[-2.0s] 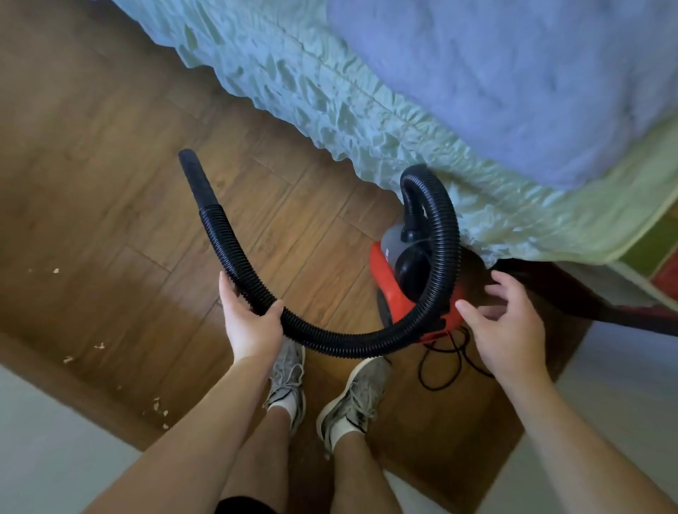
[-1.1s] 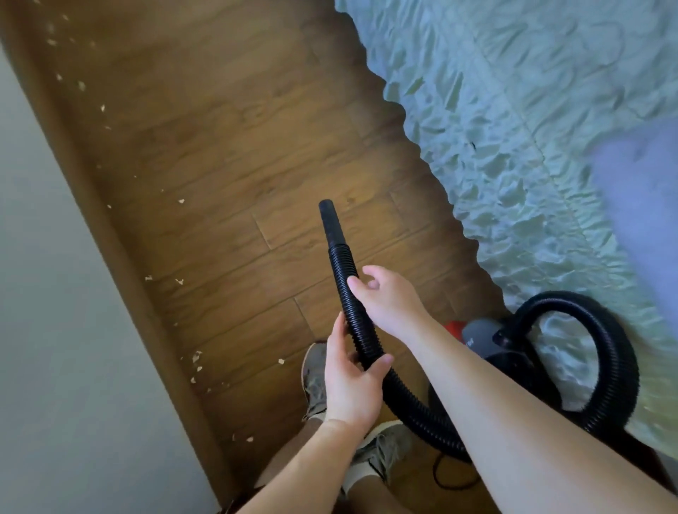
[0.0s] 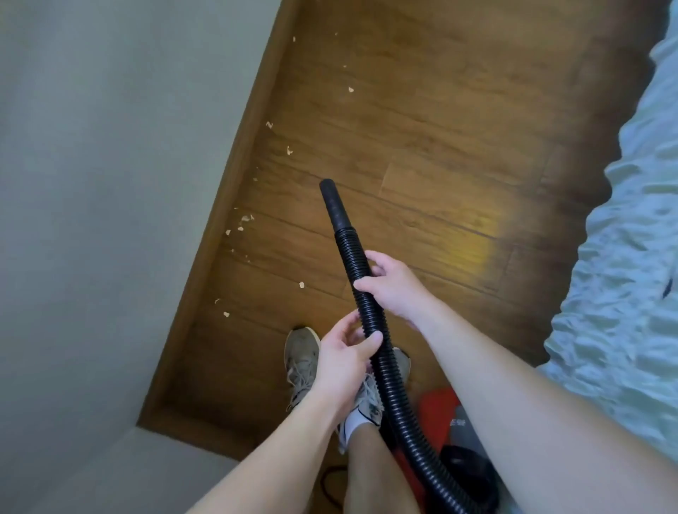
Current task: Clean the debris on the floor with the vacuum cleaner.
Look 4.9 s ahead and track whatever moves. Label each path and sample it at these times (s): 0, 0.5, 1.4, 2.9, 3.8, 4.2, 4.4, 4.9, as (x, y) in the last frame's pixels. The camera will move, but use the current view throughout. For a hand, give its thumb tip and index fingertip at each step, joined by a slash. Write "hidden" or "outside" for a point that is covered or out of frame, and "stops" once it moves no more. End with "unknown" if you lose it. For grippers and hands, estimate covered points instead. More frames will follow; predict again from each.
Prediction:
vacuum cleaner with black ribbed hose: (386, 366) (351, 364) (365, 391) (322, 389) (303, 381) (314, 366) (320, 353) (313, 333)
left hand: (380, 337)/(368, 311) (338, 343)/(330, 330) (344, 364)/(340, 353) (303, 375)/(293, 356) (282, 368)/(271, 350) (293, 349)/(283, 331) (302, 338)/(292, 319) (294, 317)/(283, 301)
right hand: (355, 282)/(360, 250) (313, 307)/(319, 290) (328, 336)/(329, 318) (283, 346)/(279, 328) (261, 340)/(255, 324) (276, 322)/(273, 306) (286, 308)/(284, 291) (276, 288)/(273, 274)

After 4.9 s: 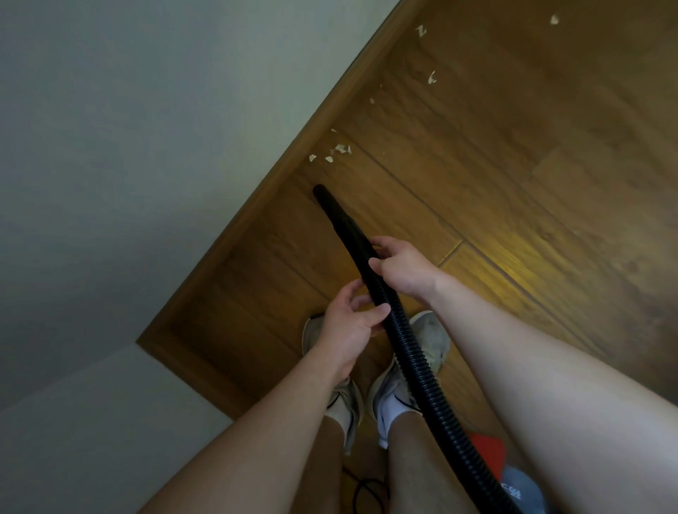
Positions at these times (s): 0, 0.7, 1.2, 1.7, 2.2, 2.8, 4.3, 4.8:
vacuum cleaner with black ribbed hose: (403, 337) (404, 306) (416, 303) (399, 296) (418, 288) (455, 276) (506, 263) (506, 295)
left hand: (387, 309)/(371, 279) (391, 273)/(375, 246) (403, 270)/(384, 244) (386, 262)/(371, 237) (408, 250)/(392, 223) (452, 238)/(435, 206) (505, 228)/(471, 203) (499, 260)/(463, 236)
right hand: (373, 260)/(369, 238) (379, 226)/(374, 206) (388, 222)/(380, 202) (375, 216)/(371, 196) (401, 204)/(398, 183) (439, 190)/(446, 167) (468, 189)/(469, 167) (462, 221)/(462, 197)

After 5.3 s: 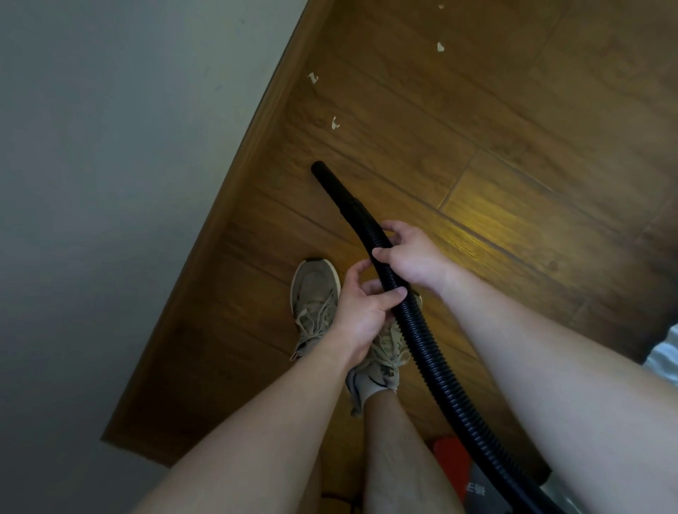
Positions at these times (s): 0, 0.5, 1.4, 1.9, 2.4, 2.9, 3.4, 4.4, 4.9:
vacuum cleaner with black ribbed hose: (413, 323) (416, 289) (430, 221) (482, 206) (499, 195) (504, 158) (509, 123) (483, 64) (512, 17)
left hand: (404, 293)/(375, 262) (412, 262)/(388, 230) (429, 187)/(398, 162) (490, 179)/(461, 149) (510, 165)/(486, 134) (517, 129)/(492, 95) (522, 91)/(486, 65) (492, 29)/(455, 7) outside
right hand: (374, 249)/(380, 221) (388, 217)/(394, 193) (395, 145)/(399, 130) (461, 131)/(464, 120) (489, 118)/(492, 111) (493, 79)/(501, 70) (492, 43)/(497, 30) outside outside

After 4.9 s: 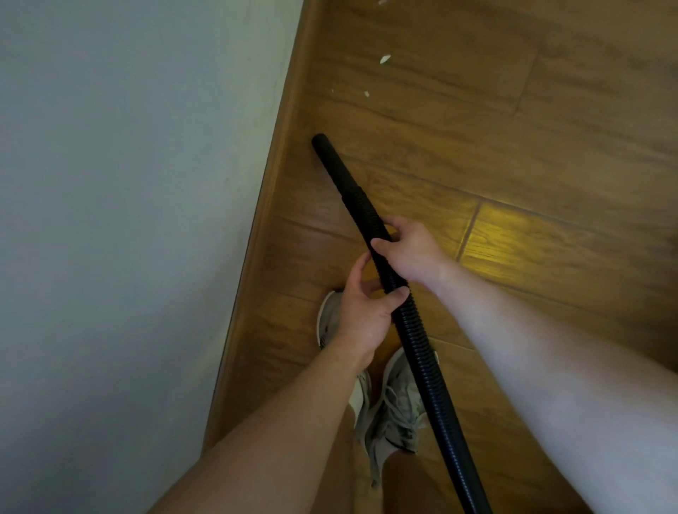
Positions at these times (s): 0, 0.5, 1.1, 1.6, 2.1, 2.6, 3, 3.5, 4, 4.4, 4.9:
vacuum cleaner with black ribbed hose: (406, 316) (432, 266) (483, 255) (472, 230) (468, 192) (510, 208) (516, 194) (505, 148) (519, 90) (522, 58) (578, 24)
left hand: (407, 291)/(377, 250) (439, 239)/(406, 197) (494, 230)/(451, 191) (483, 207)/(444, 170) (470, 157)/(430, 129) (516, 169)/(481, 136) (530, 154)/(489, 121) (517, 115)/(482, 77) (526, 45)/(484, 10) (531, 11)/outside outside
right hand: (374, 236)/(376, 216) (401, 185)/(408, 163) (445, 177)/(443, 161) (441, 148)/(438, 137) (425, 104)/(419, 97) (470, 122)/(462, 115) (481, 103)/(476, 97) (466, 67)/(459, 64) outside/(456, 2) outside outside

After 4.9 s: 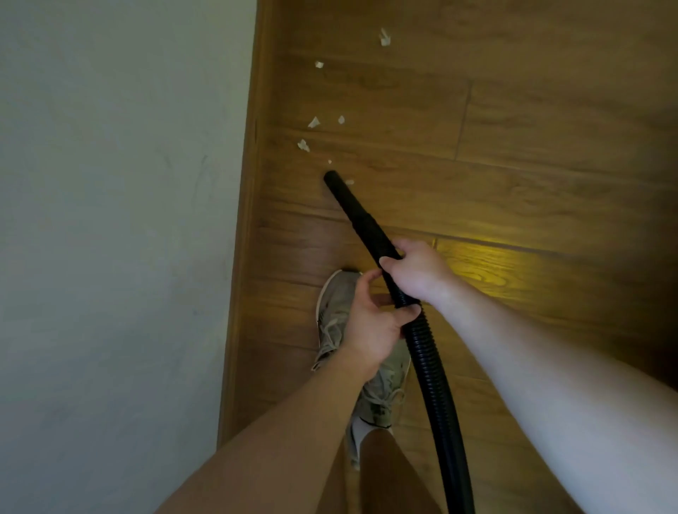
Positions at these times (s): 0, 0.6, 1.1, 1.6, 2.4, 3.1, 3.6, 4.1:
vacuum cleaner with black ribbed hose: (417, 331) (445, 335) (416, 302) (405, 279) (451, 250) (470, 190) (469, 162) (446, 161)
left hand: (418, 309)/(390, 271) (449, 308)/(420, 267) (418, 280)/(390, 243) (404, 251)/(374, 217) (458, 228)/(425, 192) (480, 164)/(448, 132) (471, 132)/(437, 104) (442, 135)/(407, 111)
right hand: (383, 253)/(377, 243) (414, 248)/(407, 237) (381, 224)/(378, 212) (365, 201)/(363, 196) (420, 172)/(414, 165) (447, 106)/(444, 106) (427, 84)/(422, 88) (394, 95)/(388, 95)

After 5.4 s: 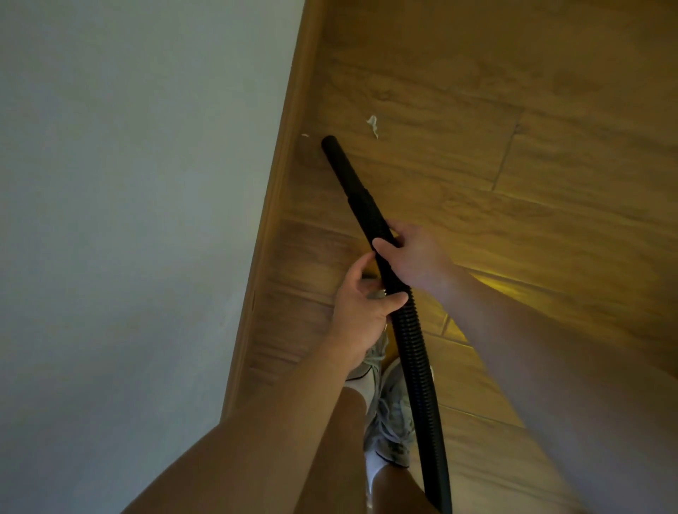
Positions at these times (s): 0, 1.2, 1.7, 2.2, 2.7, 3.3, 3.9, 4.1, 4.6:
vacuum cleaner with black ribbed hose: (405, 318) (484, 279) (454, 253) (401, 293) (435, 357) (465, 444) (437, 476) (433, 488) (363, 501)
left hand: (406, 298)/(382, 257) (500, 266)/(472, 218) (469, 231)/(445, 188) (398, 254)/(372, 221) (420, 317)/(393, 283) (459, 416)/(434, 368) (444, 479)/(434, 420) (441, 493)/(432, 434) (364, 501)/(348, 448)
right hand: (376, 236)/(374, 228) (464, 195)/(459, 190) (438, 165)/(435, 167) (361, 204)/(363, 201) (378, 269)/(379, 261) (424, 350)/(433, 322) (430, 399)/(440, 385) (429, 412)/(435, 399) (343, 431)/(345, 416)

